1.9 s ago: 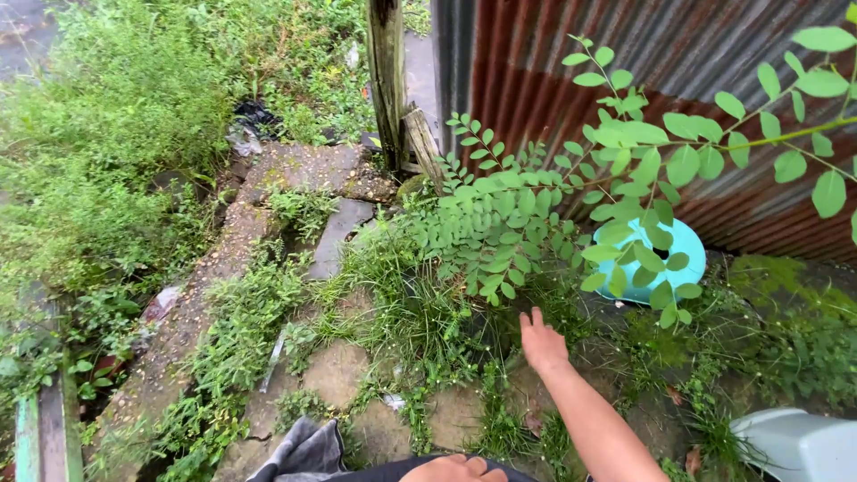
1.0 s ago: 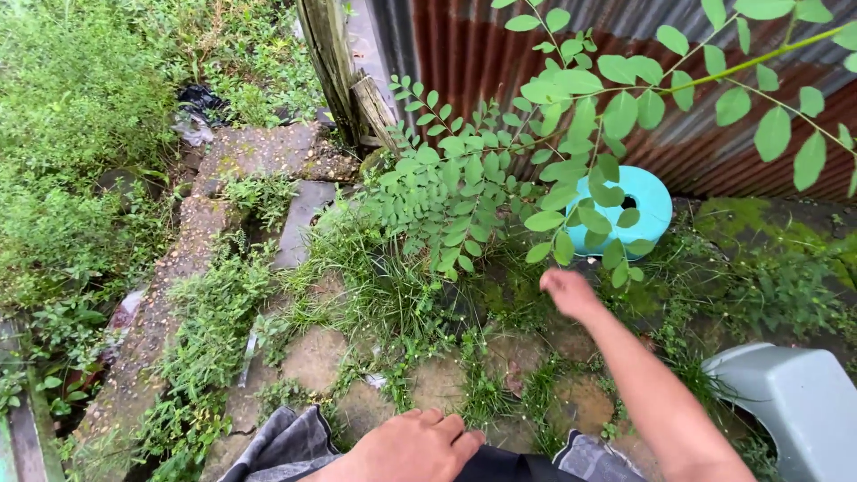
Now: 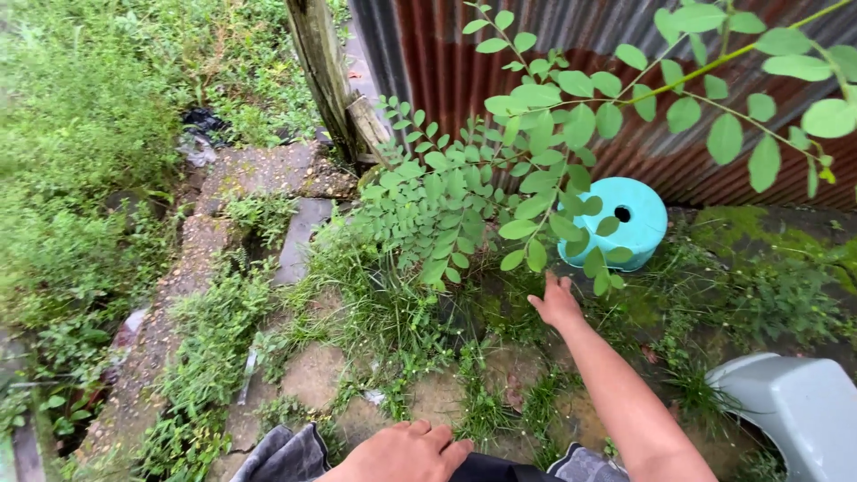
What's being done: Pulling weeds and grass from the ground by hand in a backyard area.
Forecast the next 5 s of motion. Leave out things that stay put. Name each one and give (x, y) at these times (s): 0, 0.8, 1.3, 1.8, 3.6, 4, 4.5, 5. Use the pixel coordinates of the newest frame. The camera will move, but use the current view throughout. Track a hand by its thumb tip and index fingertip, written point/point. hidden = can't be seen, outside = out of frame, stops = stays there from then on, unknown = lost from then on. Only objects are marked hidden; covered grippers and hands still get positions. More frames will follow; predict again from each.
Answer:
right hand: (529, 296)/(551, 271) (527, 305)/(544, 329) (547, 253)/(559, 287) (575, 246)/(582, 280) (541, 267)/(538, 272) (561, 232)/(557, 236) (558, 257)/(587, 229) (427, 317)/(416, 287)

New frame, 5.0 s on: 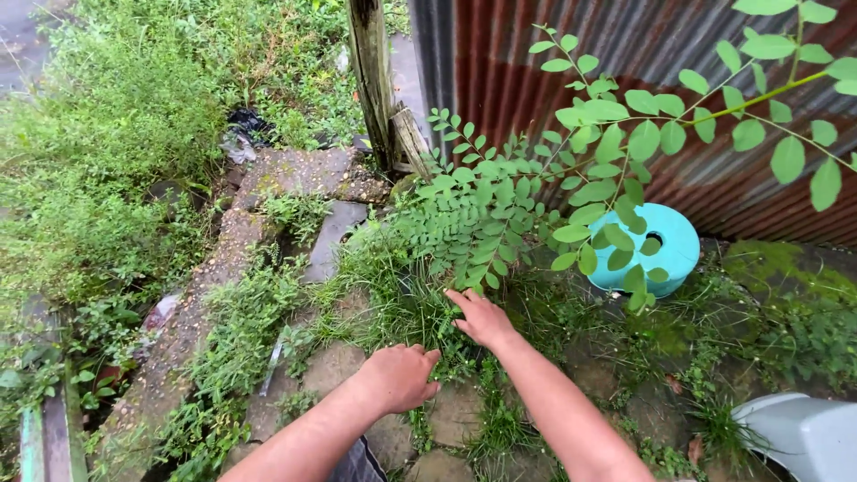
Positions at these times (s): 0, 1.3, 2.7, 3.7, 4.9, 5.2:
leafy green sapling: (565, 171) (572, 170) (572, 208) (554, 227) (461, 259) (448, 299)
left hand: (445, 386)/(441, 350) (441, 385)/(437, 351) (444, 389)/(442, 350) (527, 364)/(514, 368) (453, 270)/(455, 258) (471, 299)/(468, 279)
right hand: (454, 321)/(445, 292) (477, 335)/(471, 341) (548, 253)/(542, 282) (547, 281)/(542, 317) (509, 270)/(522, 298) (500, 308)/(499, 313)

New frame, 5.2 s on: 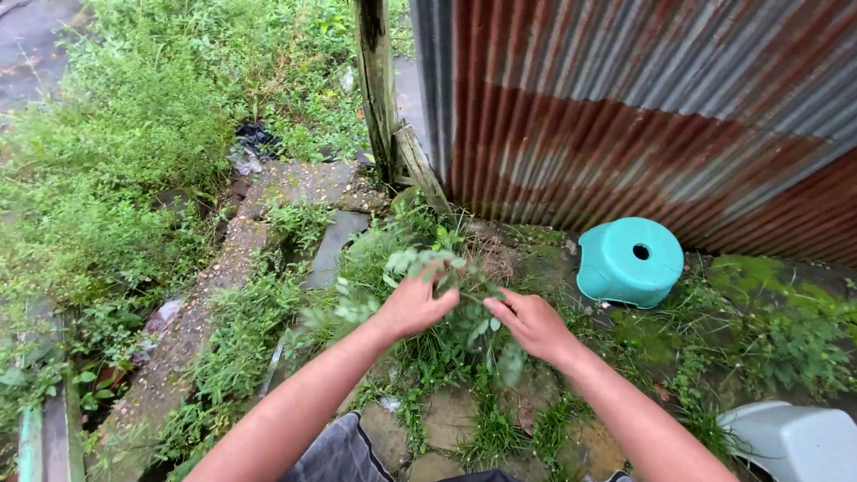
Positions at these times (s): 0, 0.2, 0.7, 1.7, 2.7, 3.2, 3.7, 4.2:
leafy green sapling: (442, 292) (466, 298) (105, 119) hidden hidden hidden hidden hidden
small tuft of dry grass: hidden hidden (438, 294) (438, 294) (450, 292) (438, 300) (427, 262) (258, 208)
left hand: (463, 294)/(461, 277) (486, 262)/(475, 238) outside (448, 332)/(437, 280) (444, 327)/(440, 333) (425, 340)/(421, 348) (411, 266)/(411, 289) (260, 219)/(241, 215)
right hand: (491, 304)/(490, 311) (481, 304)/(471, 296) (501, 285)/(497, 268) (524, 311)/(522, 300) (529, 325)/(528, 323) (538, 330)/(537, 332) (536, 331)/(535, 331) (529, 342)/(529, 340)

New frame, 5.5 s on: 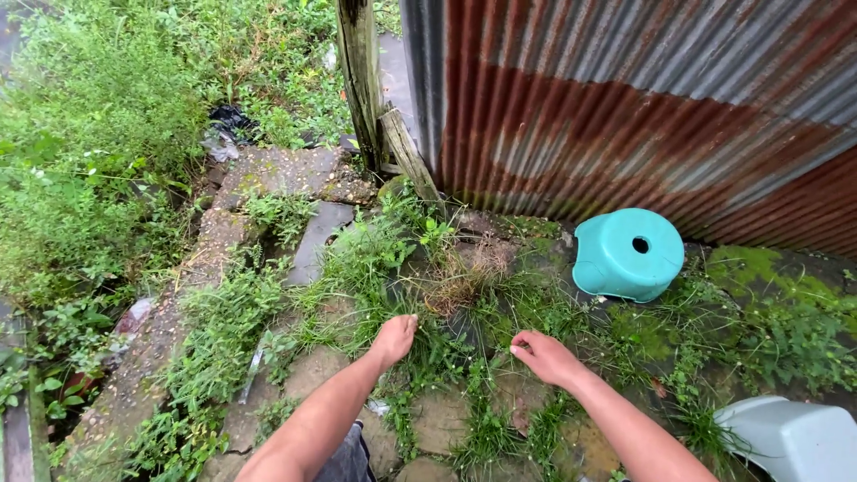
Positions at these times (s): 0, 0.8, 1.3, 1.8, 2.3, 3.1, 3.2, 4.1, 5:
clump of dry brown grass: (458, 284) (458, 284) (423, 277) (459, 287) (455, 294) (457, 302) (458, 302) (476, 275) (239, 217)
left hand: (416, 325)/(419, 338) (316, 253)/(262, 218) (281, 307)/(252, 293) (329, 301)/(317, 286) (389, 323)/(377, 287) (378, 316)/(364, 285) (376, 316)/(364, 282) (486, 305)/(481, 269) (477, 307)/(496, 291)
right hand: (513, 351)/(513, 348) (478, 302)/(502, 272) (443, 299)/(446, 306) (477, 303)/(480, 308) (475, 311)/(469, 309) (470, 319)/(468, 333) (474, 323)/(476, 337) (490, 259)/(488, 280) (524, 321)/(526, 310)

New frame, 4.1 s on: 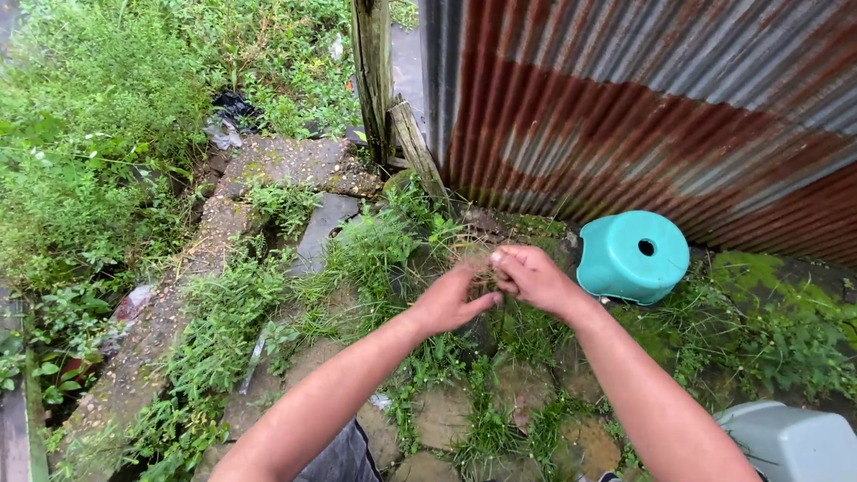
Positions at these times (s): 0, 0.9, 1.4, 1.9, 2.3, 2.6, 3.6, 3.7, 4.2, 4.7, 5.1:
clump of dry brown grass: (482, 272) (241, 208) stops
wisp of dry grass stems: hidden (444, 257) (444, 257) (432, 267) (424, 285) (427, 305) hidden hidden hidden hidden hidden
left hand: (496, 301)/(491, 265) (483, 304)/(502, 289) (451, 294)/(465, 274) (448, 298)/(443, 289) (441, 313)/(439, 315) (432, 331)/(428, 332) (288, 161)/(278, 122) (385, 210)/(407, 205) (438, 296)/(466, 261) (431, 289)/(428, 298) (411, 296)/(407, 299)
right hand: (501, 256)/(497, 276) (529, 320)/(531, 308) (546, 338)/(546, 328) (556, 349)/(554, 338) (552, 351)/(551, 340) (549, 355)/(549, 345) (531, 358)/(531, 345) (529, 356)/(528, 344) (540, 367)/(538, 356) (547, 366)/(545, 358) (545, 362)/(545, 348)

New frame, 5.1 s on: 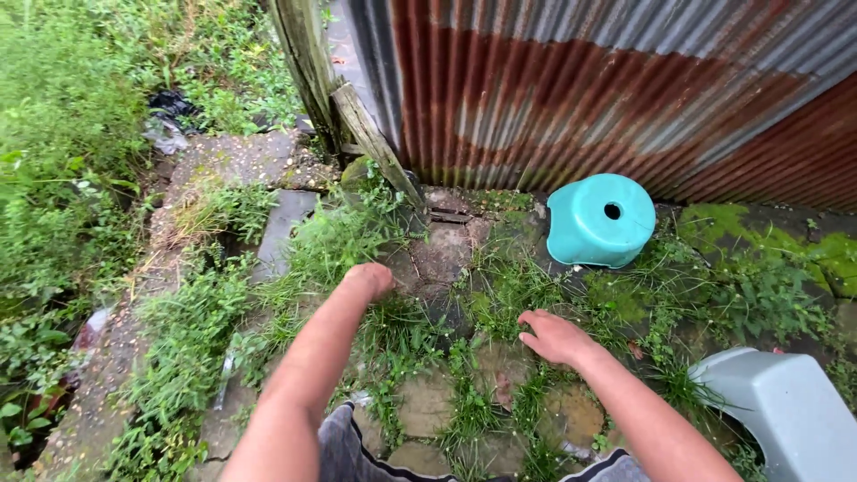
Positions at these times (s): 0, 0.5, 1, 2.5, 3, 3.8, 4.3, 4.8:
left hand: (381, 286)/(379, 289) (154, 153)/(77, 91) (411, 340)/(420, 294) (386, 325)/(380, 337) (385, 319)/(379, 333) (388, 329)/(384, 337) (388, 325)/(385, 332) (391, 327)/(394, 339)
right hand: (520, 338)/(521, 323) (520, 338)/(518, 319) (513, 357)/(514, 336) (538, 358)/(538, 348) (543, 356)/(543, 345) (523, 376)/(512, 343) (509, 393)/(506, 360) (507, 393)/(507, 359)

